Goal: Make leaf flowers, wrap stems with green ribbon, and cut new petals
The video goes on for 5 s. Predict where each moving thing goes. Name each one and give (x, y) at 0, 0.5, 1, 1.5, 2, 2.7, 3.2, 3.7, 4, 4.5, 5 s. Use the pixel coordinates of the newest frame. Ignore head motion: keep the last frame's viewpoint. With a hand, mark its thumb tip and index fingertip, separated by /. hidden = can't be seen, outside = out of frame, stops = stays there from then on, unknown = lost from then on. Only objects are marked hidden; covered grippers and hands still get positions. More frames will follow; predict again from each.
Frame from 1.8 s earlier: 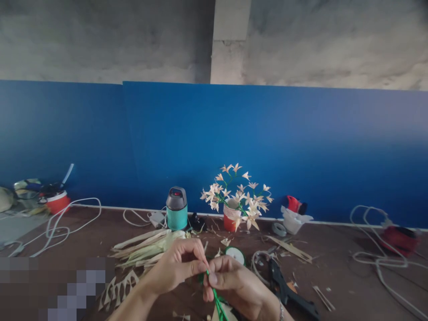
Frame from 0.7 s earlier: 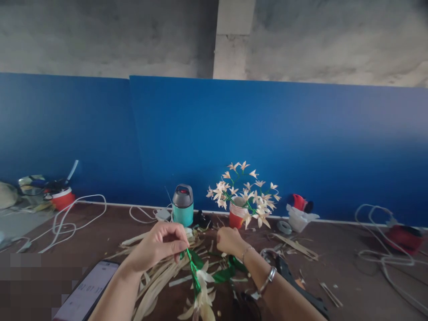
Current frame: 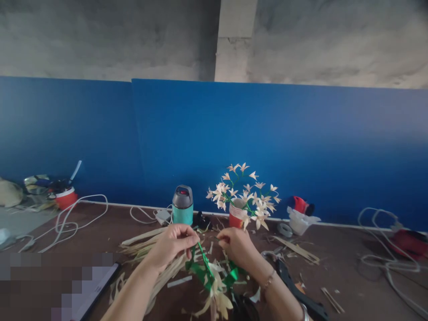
leaf flower sprig with green stem: (213, 282) (221, 282) (221, 279) (222, 264) (224, 254) (220, 254) (224, 253) (225, 257) (222, 256) (228, 277) (229, 278)
green satin ribbon: (199, 272) (202, 277) (201, 277) (203, 279) (204, 279) (204, 279) (205, 279) (206, 279) (207, 280) stops
left hand: (202, 238)/(195, 245) (206, 237)/(200, 244) (207, 238)/(200, 245) (207, 231)/(203, 239) (209, 233)/(205, 242) (211, 236)/(208, 244) (212, 236)/(210, 244) (213, 238)/(210, 247) (214, 241)/(210, 250) (218, 242)/(213, 251) (218, 244)/(213, 253)
right hand: (222, 242)/(218, 243) (215, 252)/(210, 251) (218, 247)/(213, 247) (219, 249)/(213, 248) (220, 248)/(212, 249) (220, 250)/(212, 252) (222, 247)/(213, 247) (221, 249)/(213, 251) (220, 252)/(213, 247) (223, 246)/(218, 254) (224, 248)/(221, 260)

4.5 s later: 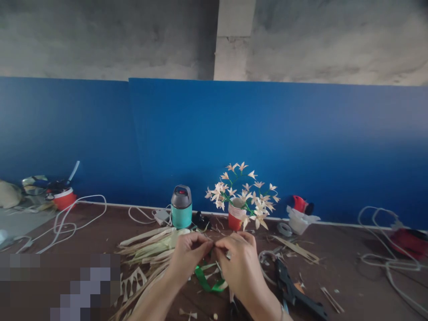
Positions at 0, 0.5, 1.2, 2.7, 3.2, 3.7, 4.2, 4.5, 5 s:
leaf flower sprig with green stem: (225, 276) (227, 278) (230, 295) (226, 265) (226, 297) (224, 303) (224, 284) (227, 303) (227, 293)
green satin ribbon: (206, 284) (206, 282) (210, 274) (209, 277) (207, 274) (204, 272) (207, 281) (207, 278) (205, 281)
left hand: (216, 242)/(211, 251) (216, 243)/(211, 253) (215, 260)/(212, 266) (215, 249)/(212, 255) (209, 267)/(211, 262) (210, 265)/(208, 268) (212, 250)/(209, 256) (212, 268)/(210, 271) (214, 252)/(206, 260)
right hand: (221, 245)/(216, 254) (222, 248)/(219, 260) (212, 269)/(216, 269) (220, 254)/(216, 268) (206, 270)/(210, 285) (210, 272)/(207, 283) (214, 258)/(212, 264) (211, 278)/(212, 283) (212, 262)/(212, 265)

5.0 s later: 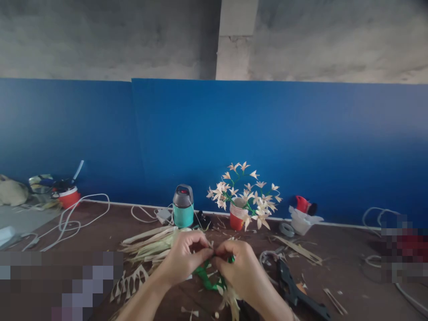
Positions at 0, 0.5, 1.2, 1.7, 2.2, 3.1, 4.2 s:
leaf flower sprig with green stem: (229, 292) (233, 292) (237, 296) (228, 258) (228, 256) (238, 291) (228, 294)
green satin ribbon: (207, 280) (215, 280) (211, 283) (212, 294) (213, 291) (209, 287) (206, 296)
left hand: (215, 251)/(208, 259) (215, 255)/(211, 260) (215, 255)/(209, 259) (221, 247)/(210, 250) (218, 240)/(213, 244) (216, 258)/(212, 259) (209, 257)/(208, 257)
right hand: (213, 261)/(214, 264) (213, 265)/(216, 268) (214, 267)/(216, 269) (225, 248)/(222, 259) (224, 240)/(218, 251) (216, 266)/(219, 268) (215, 267)/(218, 269)

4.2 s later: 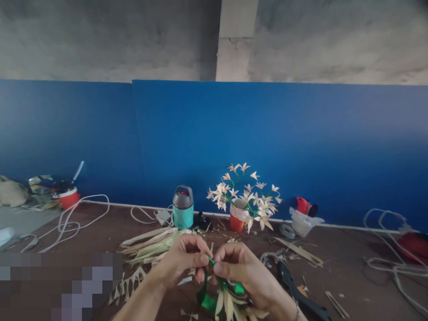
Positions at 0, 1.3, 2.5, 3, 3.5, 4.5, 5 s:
leaf flower sprig with green stem: (228, 296) (223, 254) (226, 256) (238, 295) (226, 259) (221, 255) (227, 291)
green satin ribbon: (206, 299) (208, 286) (209, 284) (218, 292) (210, 285) (211, 276) (211, 280)
left hand: (209, 259)/(208, 259) (214, 241)/(210, 245) (213, 241)/(214, 244) (216, 262)/(211, 266) (212, 244)/(204, 254) (210, 239)/(208, 246) (214, 246)/(207, 253)
right hand: (215, 268)/(218, 271) (219, 241)/(214, 251) (220, 243)/(215, 250) (219, 270)/(218, 275) (216, 255)/(212, 252) (219, 243)/(214, 252) (211, 257)/(213, 261)

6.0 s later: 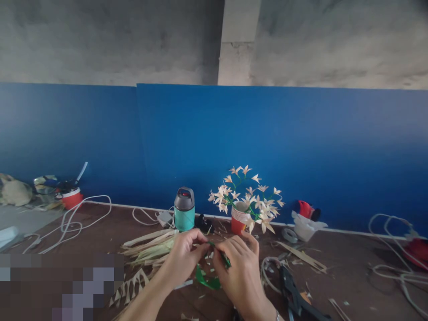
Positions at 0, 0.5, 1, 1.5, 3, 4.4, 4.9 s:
leaf flower sprig with green stem: (225, 259) (230, 265) (238, 297) (223, 261) (224, 263) (235, 299) (233, 297)
green satin ribbon: (207, 280) (214, 276) (216, 271) (207, 285) (207, 287) (215, 266) (213, 280)
left hand: (213, 244)/(207, 249) (218, 249)/(210, 252) (215, 256)/(209, 260) (217, 244)/(209, 255) (218, 246)/(207, 255) (214, 259)/(209, 260) (216, 252)/(209, 256)
right hand: (221, 248)/(217, 258) (219, 252)/(216, 258) (215, 261)/(216, 273) (220, 254)/(216, 259) (221, 253)/(216, 260) (215, 269)/(218, 276) (213, 263)/(214, 261)

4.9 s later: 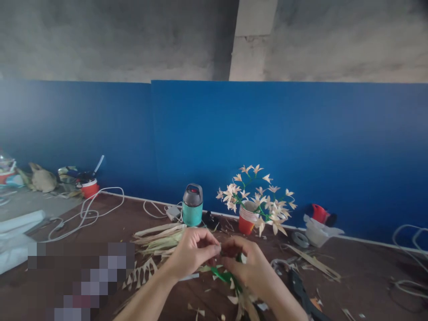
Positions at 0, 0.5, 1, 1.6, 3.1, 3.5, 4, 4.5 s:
leaf flower sprig with green stem: (241, 294) (234, 259) (237, 259) (241, 287) (235, 258) (231, 251) (235, 253) (234, 256)
green satin ribbon: (221, 276) (216, 276) (220, 261) (215, 272) (218, 278) (217, 282) (218, 283) (218, 277)
left hand: (225, 249)/(218, 252) (225, 243)/(219, 246) (220, 241)/(219, 245) (223, 246)/(216, 253) (225, 239)/(217, 250) (227, 242)/(218, 250) stops
right hand: (221, 260)/(222, 257) (230, 245)/(224, 254) (228, 246)/(224, 253) (224, 257)/(222, 252) (230, 252)/(224, 245) (230, 245)/(225, 251) stops

